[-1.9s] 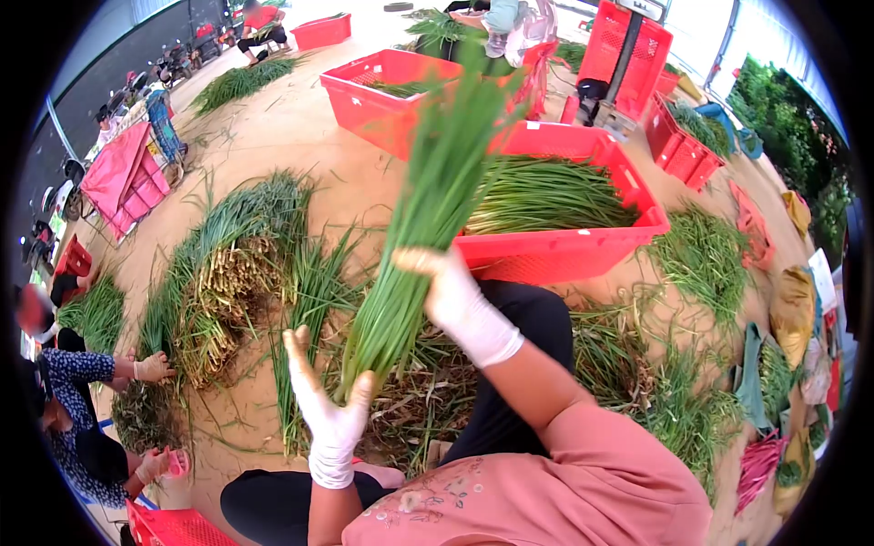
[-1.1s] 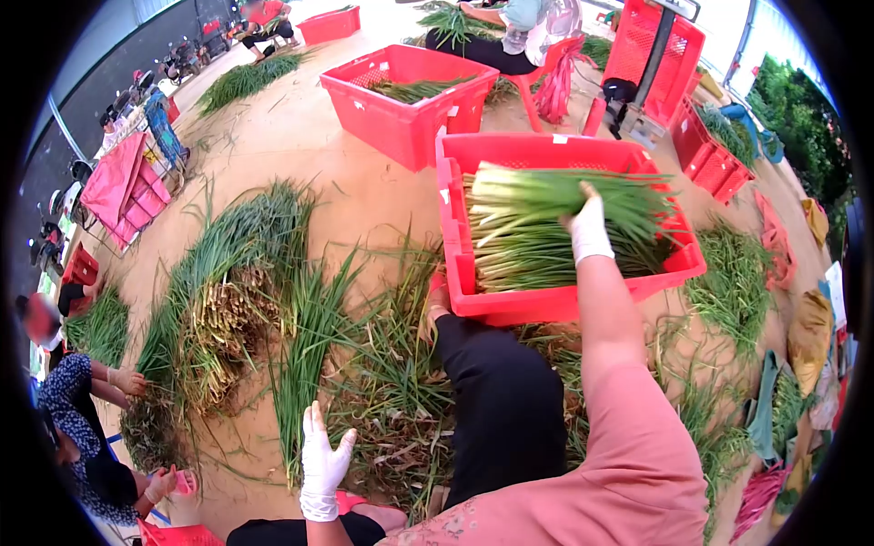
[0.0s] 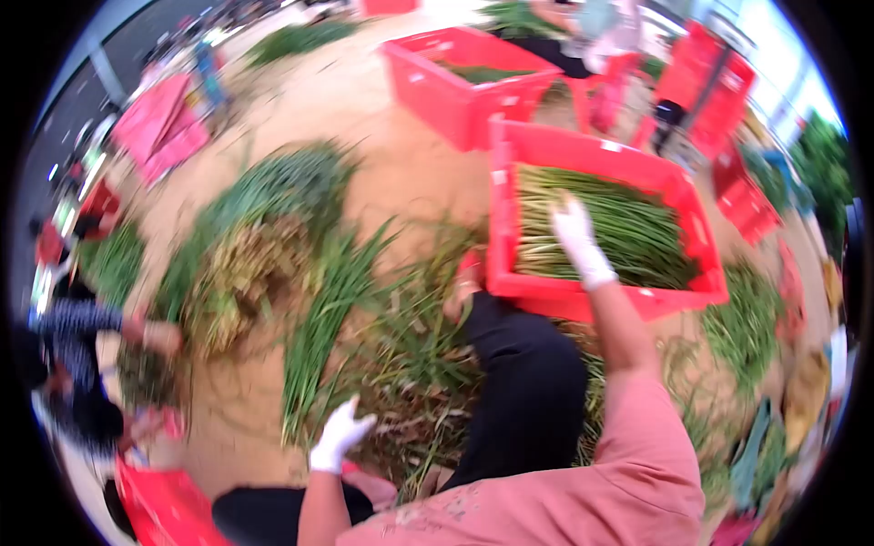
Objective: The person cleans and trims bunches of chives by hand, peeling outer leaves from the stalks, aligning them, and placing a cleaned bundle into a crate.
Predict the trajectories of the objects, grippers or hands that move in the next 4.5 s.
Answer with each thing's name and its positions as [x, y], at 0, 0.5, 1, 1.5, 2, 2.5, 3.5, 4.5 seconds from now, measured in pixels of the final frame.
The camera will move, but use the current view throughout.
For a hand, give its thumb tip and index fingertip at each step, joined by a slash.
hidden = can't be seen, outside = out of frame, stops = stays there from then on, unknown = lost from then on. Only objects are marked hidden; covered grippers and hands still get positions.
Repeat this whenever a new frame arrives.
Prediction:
bunch of long leafy chives: [322, 321] [314, 347] [306, 355] [312, 362] [349, 365] [381, 394] [406, 442] [511, 252]
left hand: [373, 418]/[353, 396] [287, 425]/[278, 420] [279, 425]/[281, 420] [302, 433]/[300, 430] [332, 414]/[336, 411] [355, 389]/[358, 383] [360, 388]/[363, 392] [401, 406]/[404, 421]
right hand: [546, 207]/[556, 194] [541, 266]/[540, 267] [457, 295]/[448, 272] [358, 473]/[364, 468] [369, 415]/[366, 424] [408, 442]/[408, 438] [464, 519]/[444, 492] [542, 480]/[478, 472]

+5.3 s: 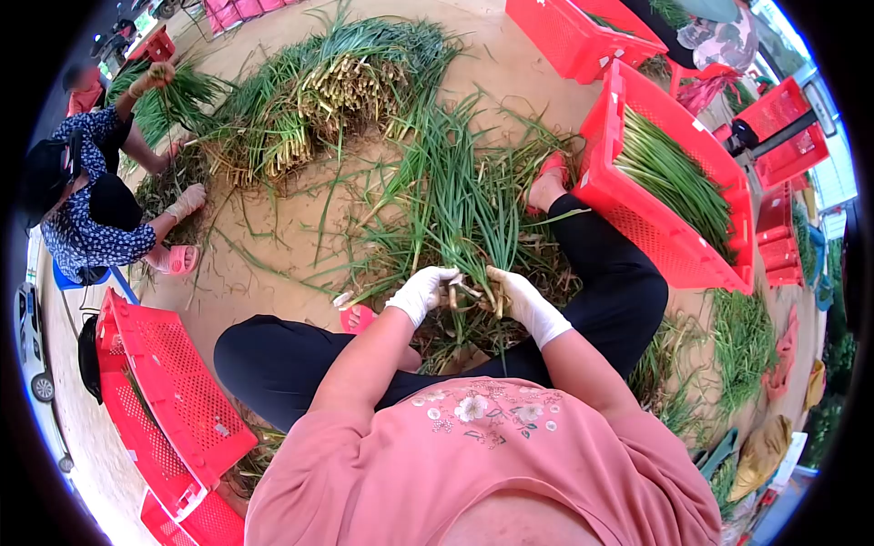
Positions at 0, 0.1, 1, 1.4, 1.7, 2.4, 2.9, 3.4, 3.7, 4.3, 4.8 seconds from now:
bunch of long leafy chives: [467, 218] [471, 219] [466, 216] [469, 223] [460, 220] [453, 235] [446, 227] [450, 227] [523, 164] [498, 181] [573, 123]
left hand: [454, 272]/[460, 271] [457, 275]/[464, 271] [439, 275]/[440, 265] [432, 268]/[432, 264] [447, 277]/[445, 272] [415, 271]/[408, 270] [422, 283]/[420, 281] [440, 301]/[437, 301] [383, 222]/[378, 216] [431, 223]/[428, 227] [430, 202]/[421, 208]
right hand: [487, 274]/[480, 279] [486, 281]/[482, 281] [461, 274]/[471, 270] [471, 271]/[468, 274] [463, 276]/[454, 281] [452, 327]/[460, 328] [444, 323]/[449, 323] [452, 276]/[446, 282] [530, 226]/[509, 217] [482, 228]/[478, 228] [584, 164]/[565, 155]

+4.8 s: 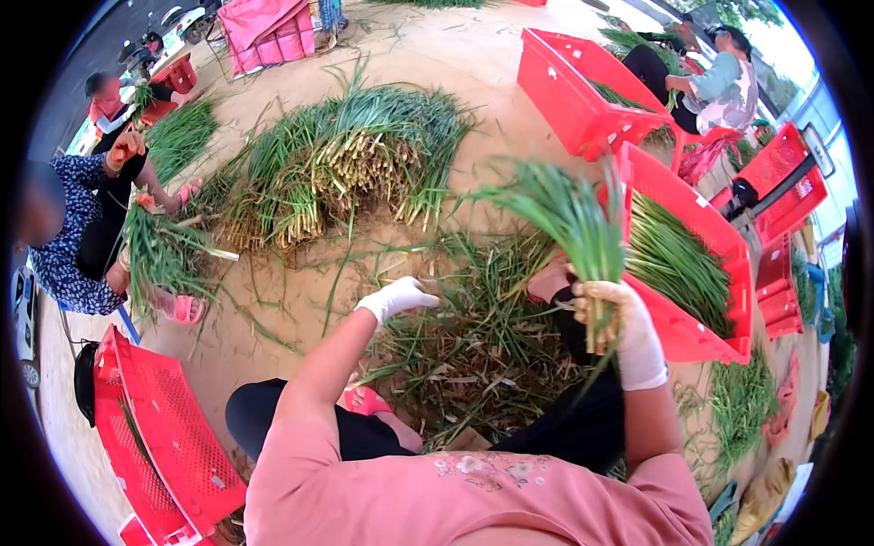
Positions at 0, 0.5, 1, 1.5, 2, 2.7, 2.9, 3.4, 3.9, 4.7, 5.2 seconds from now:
bunch of long leafy chives: [584, 243] [613, 217] [618, 211] [541, 228] [495, 278] [414, 313] [389, 307] [390, 220] [345, 249] [339, 332] [349, 342]
left hand: [440, 302]/[430, 305] [438, 222]/[398, 206] [431, 219]/[425, 218] [431, 255]/[420, 253] [506, 378]/[496, 343] [388, 306]/[404, 295] [384, 320]/[397, 299] [417, 289]/[393, 249] [387, 287]/[371, 270] [360, 349]/[352, 306] [305, 336]/[290, 291]
right hand: [592, 288]/[575, 273] [626, 262]/[613, 254] [630, 255]/[617, 252] [522, 272]/[513, 270] [490, 327]/[481, 327] [465, 417]/[467, 370] [449, 417]/[466, 344] [404, 326]/[420, 248] [379, 328]/[387, 282] [441, 366]/[420, 330] [542, 310]/[531, 298]

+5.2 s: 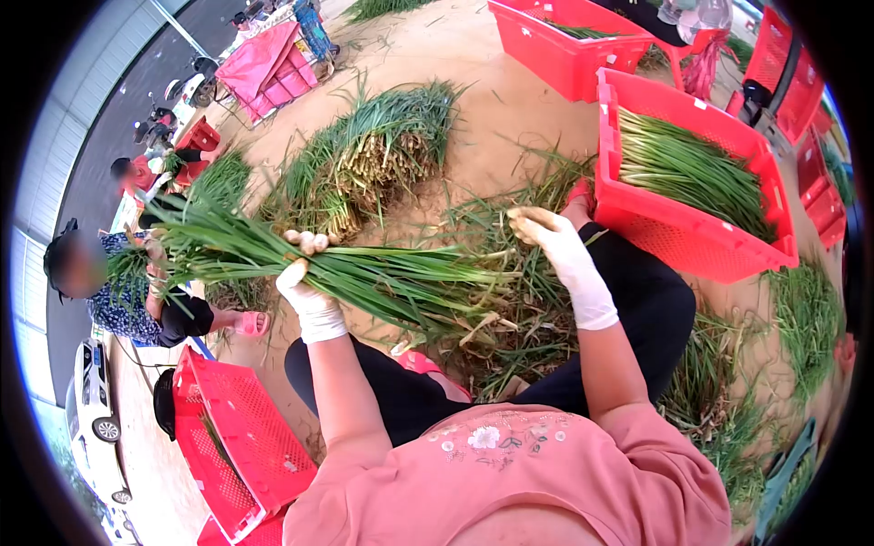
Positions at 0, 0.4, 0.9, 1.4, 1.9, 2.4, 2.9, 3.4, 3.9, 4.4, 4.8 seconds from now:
bunch of long leafy chives: [341, 270] [328, 269] [312, 281] [311, 293] [332, 293] [334, 283] [332, 284] [335, 288] [338, 282] [343, 284] [340, 289]
left hand: [306, 266]/[295, 241] [284, 273]/[272, 246] [258, 288]/[248, 267] [273, 311]/[258, 288] [319, 305]/[305, 279] [270, 291]/[261, 278] [262, 295]/[257, 278] [267, 298]/[257, 283] [294, 282]/[280, 266] [300, 277]/[291, 263] [278, 288]/[269, 276]
right hand: [518, 226]/[509, 219] [473, 253]/[472, 238] [575, 237]/[570, 241] [460, 266]/[465, 260] [484, 242]/[477, 241] [609, 209]/[607, 208] [502, 251]/[500, 247] [570, 223]/[569, 237] [455, 296]/[459, 276] [481, 265]/[475, 263] [573, 235]/[570, 233]

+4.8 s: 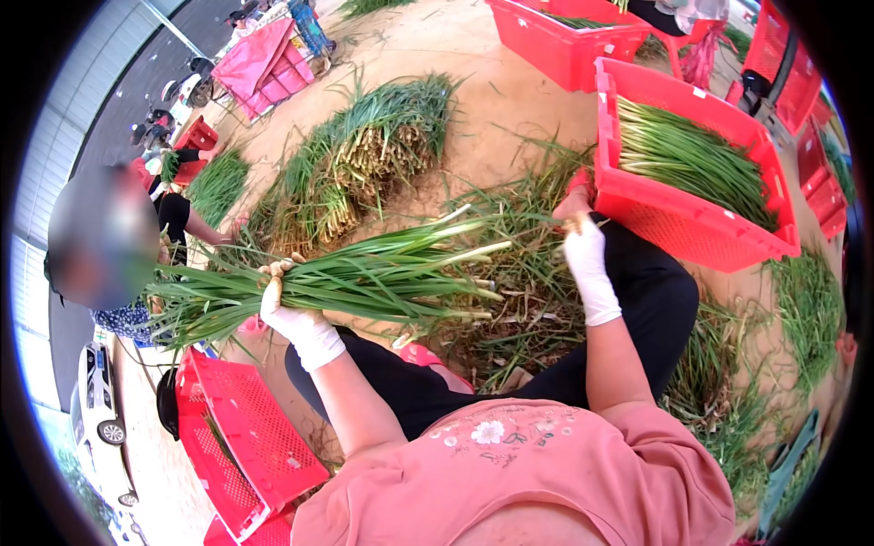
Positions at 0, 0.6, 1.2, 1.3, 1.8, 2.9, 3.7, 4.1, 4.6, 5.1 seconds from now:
bunch of long leafy chives: [339, 281] [362, 285] [363, 279] [365, 275] [368, 273] [360, 258] [355, 257] [361, 258] [367, 262] [360, 260]
left hand: [276, 282]/[267, 269] [270, 280]/[281, 275] [274, 281]/[285, 278] [277, 282]/[286, 278] [282, 282]/[292, 279] [279, 278]/[285, 275] [277, 271]/[282, 269] [287, 266]/[291, 264] [294, 262]/[298, 260] [283, 262]/[288, 260]
right hand: [574, 223]/[570, 221] [483, 249]/[473, 243] [530, 240]/[519, 225] [499, 262]/[485, 235] [491, 270]/[481, 244] [538, 243]/[545, 231] [553, 240]/[563, 235] [466, 278]/[470, 259] [498, 276]/[495, 270] [572, 256]/[572, 250]

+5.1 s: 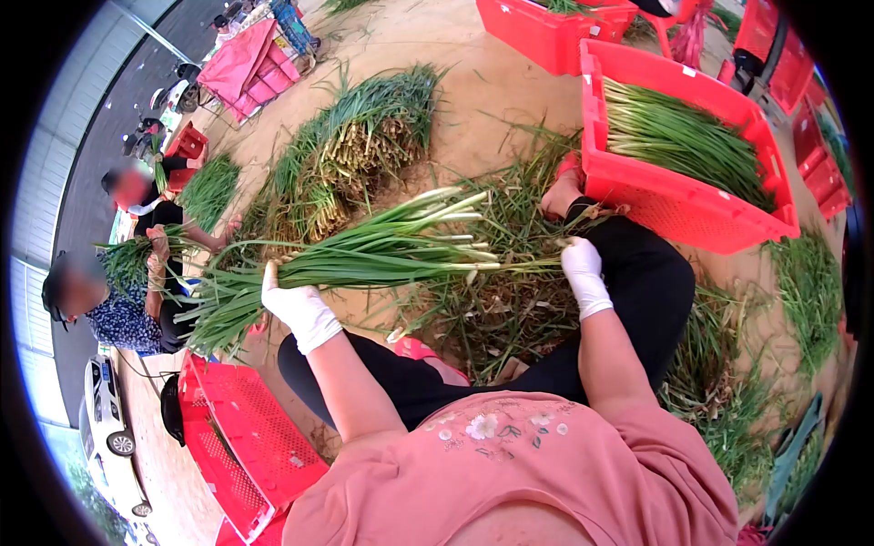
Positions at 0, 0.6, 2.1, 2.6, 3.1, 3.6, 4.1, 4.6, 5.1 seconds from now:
bunch of long leafy chives: [344, 258] [336, 251] [364, 245] [370, 249] [394, 250] [346, 252] [364, 254] stops
left hand: [268, 265]/[273, 262] [282, 271]/[259, 257] [304, 270]/[284, 261] [295, 270]/[294, 265] [320, 265]/[322, 261] [271, 281]/[274, 276] [289, 281]/[297, 275] [285, 283]/[293, 276] [285, 275]/[289, 275]
right hand: [562, 243]/[562, 236] [519, 239]/[513, 247] [557, 226]/[558, 230] [482, 265]/[482, 245] [501, 243]/[501, 243] [592, 178]/[624, 164] [481, 232]/[479, 222] [547, 208]/[547, 210] [483, 245]/[482, 239]

